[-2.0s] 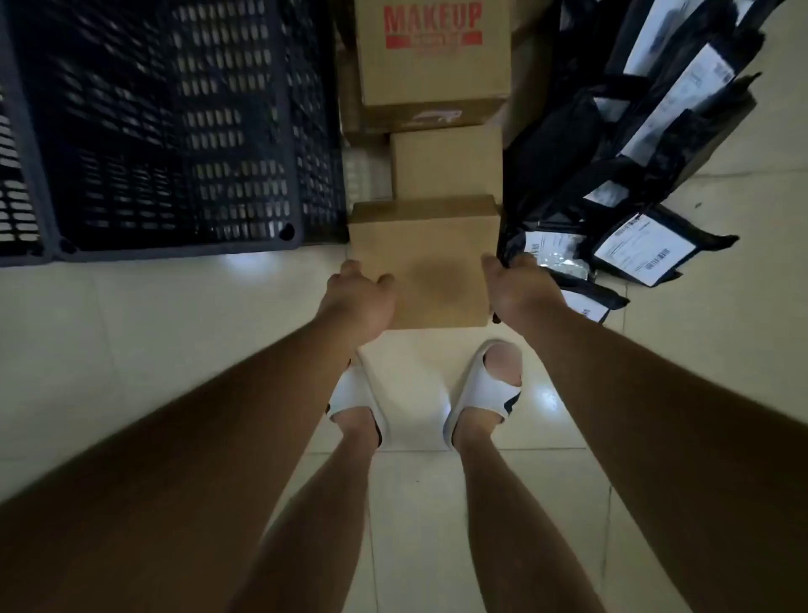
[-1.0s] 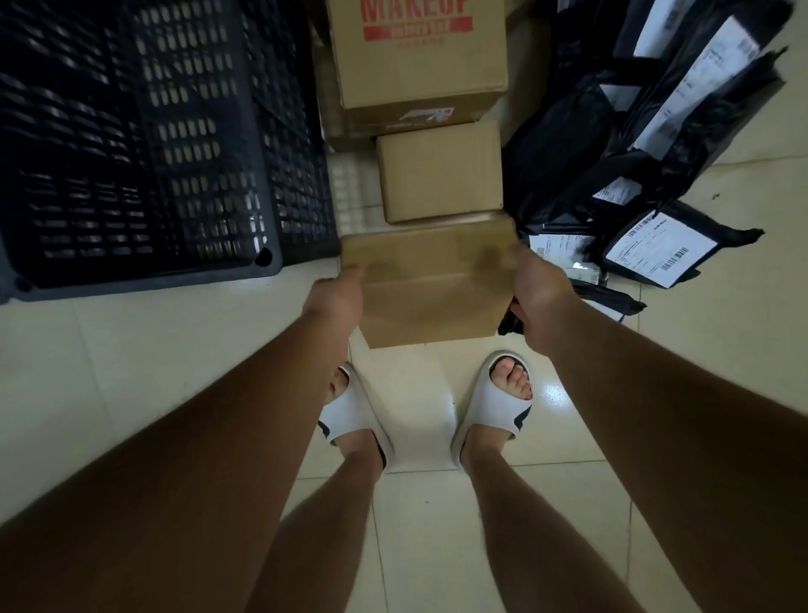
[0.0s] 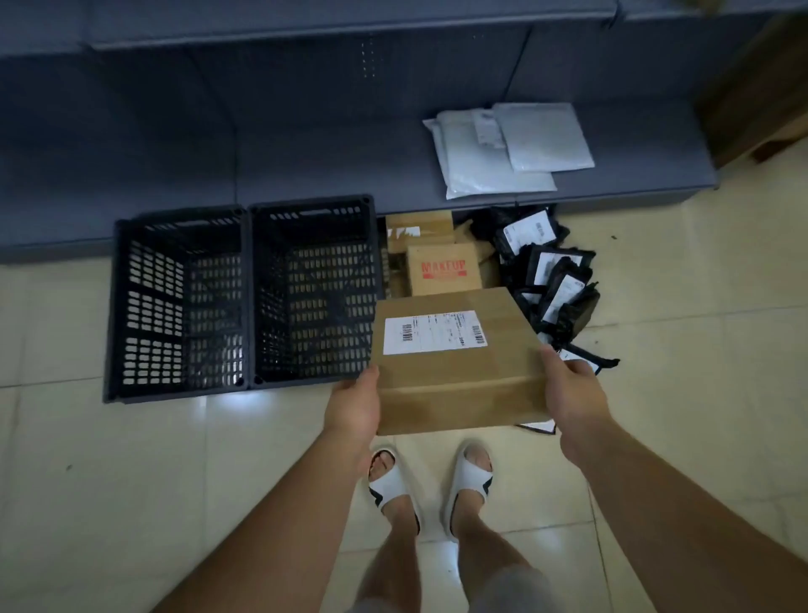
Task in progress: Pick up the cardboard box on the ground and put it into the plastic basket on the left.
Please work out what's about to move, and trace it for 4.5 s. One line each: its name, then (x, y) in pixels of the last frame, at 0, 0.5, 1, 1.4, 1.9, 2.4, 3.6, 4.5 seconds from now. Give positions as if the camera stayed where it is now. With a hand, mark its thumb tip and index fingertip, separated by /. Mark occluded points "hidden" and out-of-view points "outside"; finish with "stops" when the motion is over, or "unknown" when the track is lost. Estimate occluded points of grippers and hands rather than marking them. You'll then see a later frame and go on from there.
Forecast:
flat square cardboard box with shipping label: (460, 356) (358, 322) (109, 389) outside outside outside (114, 266) (191, 274)
left hand: (377, 358)/(373, 375) (245, 398)/(247, 377) outside outside outside outside (43, 298)/(60, 288) (145, 303)/(147, 302)
right hand: (551, 342)/(551, 357) (475, 325)/(464, 309) (254, 341)/(244, 326) (60, 412)/(59, 396) outside/(7, 338) (18, 256)/(42, 247) (166, 292)/(153, 280) (217, 292)/(232, 285)

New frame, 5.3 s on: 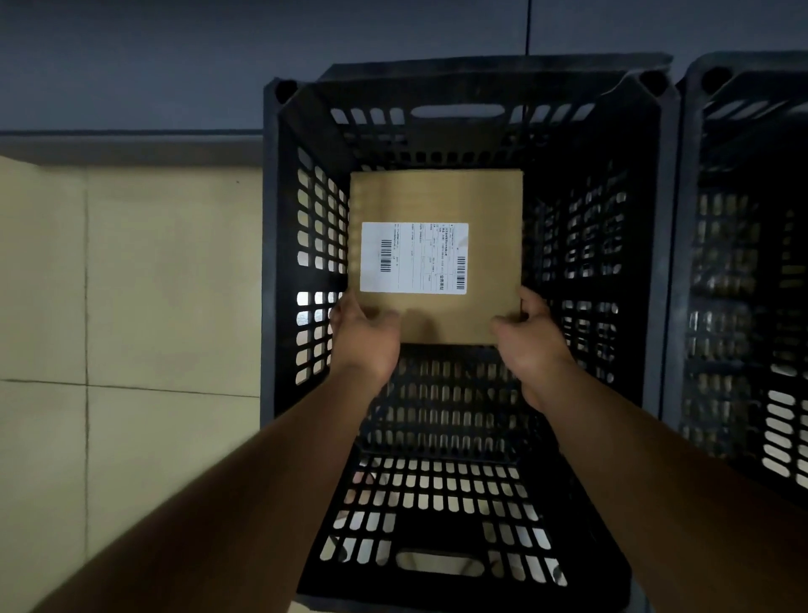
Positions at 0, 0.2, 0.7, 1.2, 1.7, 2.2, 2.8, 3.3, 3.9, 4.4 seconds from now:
left hand: (391, 306)/(359, 280) (400, 304)/(359, 278) (420, 319)/(380, 271) (534, 406)/(446, 266) unknown
right hand: (494, 317)/(518, 284) (492, 321)/(514, 285) (492, 326)/(525, 270) (747, 429)/outside unknown

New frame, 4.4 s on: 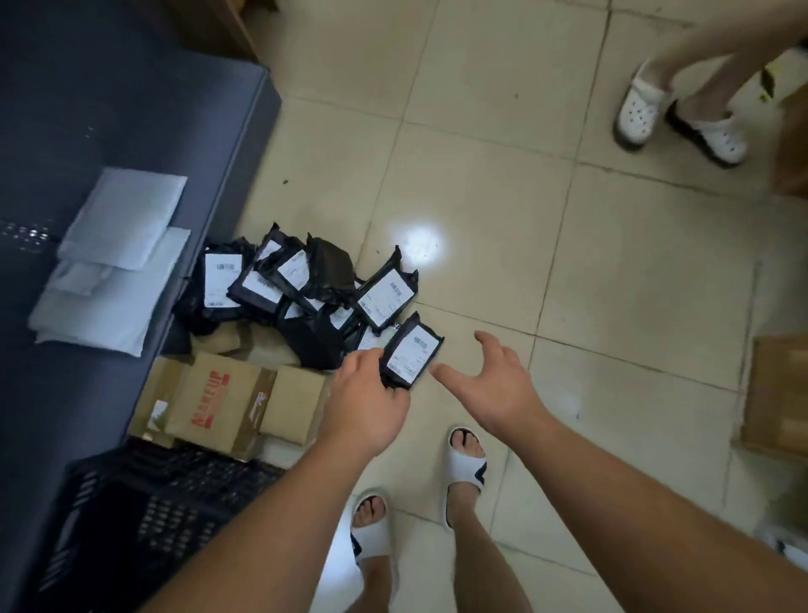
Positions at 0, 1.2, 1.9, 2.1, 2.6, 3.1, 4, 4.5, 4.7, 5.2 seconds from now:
cardboard box with red MAKEUP print: (220, 403) (220, 403) (220, 403) (218, 400) (223, 397) (179, 409) (117, 442) (123, 608) outside outside
left hand: (397, 384)/(382, 348) (154, 483)/(145, 483) (188, 445)/(183, 442) (186, 438)/(181, 437) (176, 433)/(176, 444) (99, 460)/(133, 451) (20, 576)/(51, 544) outside outside outside
right hand: (434, 362)/(477, 328) (170, 407)/(199, 368) (215, 372)/(225, 356) (219, 368)/(226, 351) (208, 371)/(224, 365) (152, 362)/(167, 368) (78, 374)/(98, 381) (49, 542)/(72, 552) outside outside

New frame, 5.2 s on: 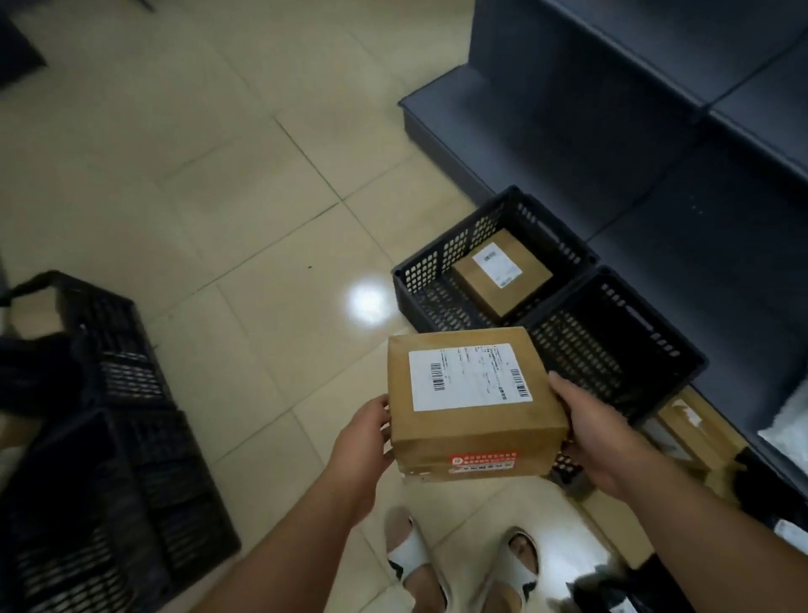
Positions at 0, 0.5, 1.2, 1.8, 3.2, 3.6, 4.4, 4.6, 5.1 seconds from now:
cardboard box with red MAKEUP print: (473, 402) (358, 348) (311, 295) (358, 254) (462, 305) (452, 317) (443, 325) stops
left hand: (388, 409)/(408, 401) (276, 368)/(289, 365) (231, 307)/(233, 303) (284, 222)/(288, 217) (461, 237)/(459, 238) (455, 264)/(451, 266) (450, 287)/(443, 276) stops
right hand: (548, 376)/(529, 390) (393, 303)/(389, 310) (326, 251)/(321, 252) (386, 217)/(391, 215) (501, 287)/(496, 295) (489, 301)/(490, 312) (468, 312)/(472, 317) (467, 310)/(476, 315) (467, 302)/(473, 312)

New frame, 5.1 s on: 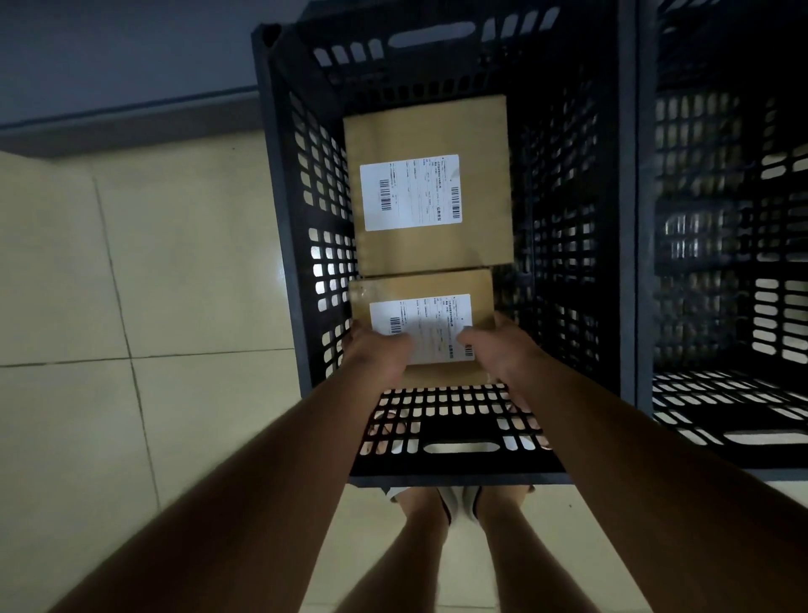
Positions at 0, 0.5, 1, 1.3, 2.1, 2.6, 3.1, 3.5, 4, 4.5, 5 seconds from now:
left hand: (409, 332)/(375, 322) (431, 342)/(397, 306) (672, 387)/(522, 250) unknown
right hand: (460, 335)/(475, 319) (527, 308)/(561, 253) outside unknown

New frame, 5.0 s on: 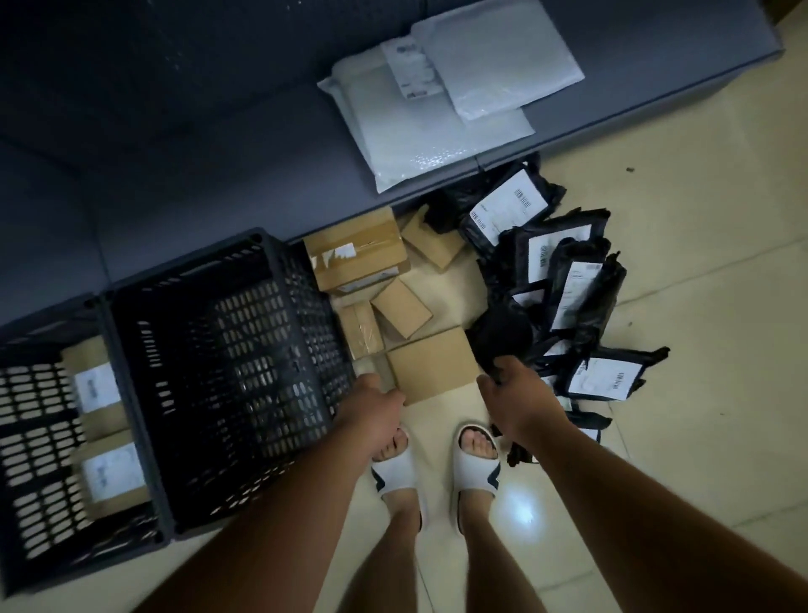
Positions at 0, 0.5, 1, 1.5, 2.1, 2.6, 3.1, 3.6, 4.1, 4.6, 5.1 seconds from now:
small rectangular cardboard box: (433, 364) (433, 364) (432, 364) (432, 380) (427, 397) (377, 412) (244, 543) outside outside outside outside
left hand: (395, 392)/(382, 382) (406, 382)/(394, 377) (407, 377)/(394, 377) (409, 385)/(403, 386) (376, 412)/(367, 410) (258, 456)/(294, 458) outside outside outside outside outside
right hand: (482, 373)/(494, 361) (463, 368)/(476, 356) (457, 353)/(471, 341) (459, 358)/(469, 360) (494, 353)/(482, 370) (448, 350)/(445, 360) (211, 467)/(271, 449) outside outside outside outside

